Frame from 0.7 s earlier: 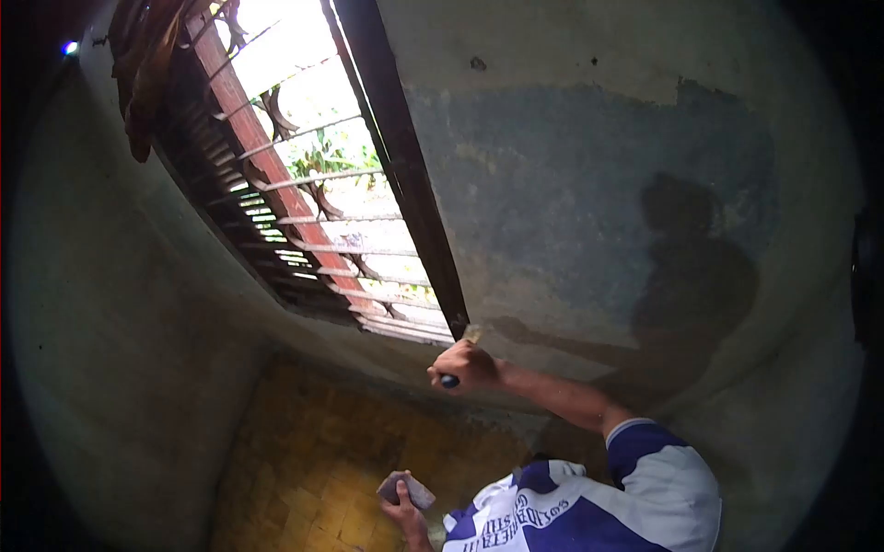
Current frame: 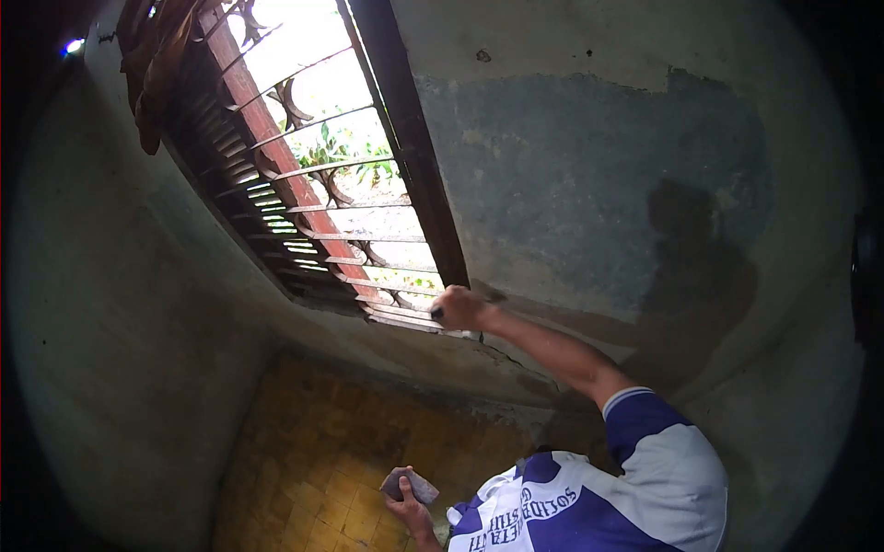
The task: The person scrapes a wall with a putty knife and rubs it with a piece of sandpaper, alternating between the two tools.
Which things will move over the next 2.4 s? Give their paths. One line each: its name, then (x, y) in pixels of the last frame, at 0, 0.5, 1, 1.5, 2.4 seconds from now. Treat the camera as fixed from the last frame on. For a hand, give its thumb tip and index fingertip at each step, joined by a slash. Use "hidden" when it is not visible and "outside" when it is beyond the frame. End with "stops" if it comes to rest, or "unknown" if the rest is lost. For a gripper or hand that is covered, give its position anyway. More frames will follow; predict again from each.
putty knife with dark and yellow handle: (442, 313) (439, 313) (461, 420) (491, 413) (464, 364)
folded grey sandpaper: (410, 486) (401, 492) (365, 516) (353, 472) (382, 323)
left hand: (404, 478)/(401, 475) (395, 486)/(393, 484) (355, 510)/(354, 506) (347, 464)/(347, 462) (388, 321)/(390, 315)
right hand: (435, 318)/(439, 317) (434, 323)/(438, 321) (454, 435)/(461, 420) (502, 421)/(501, 418) (458, 376)/(460, 372)

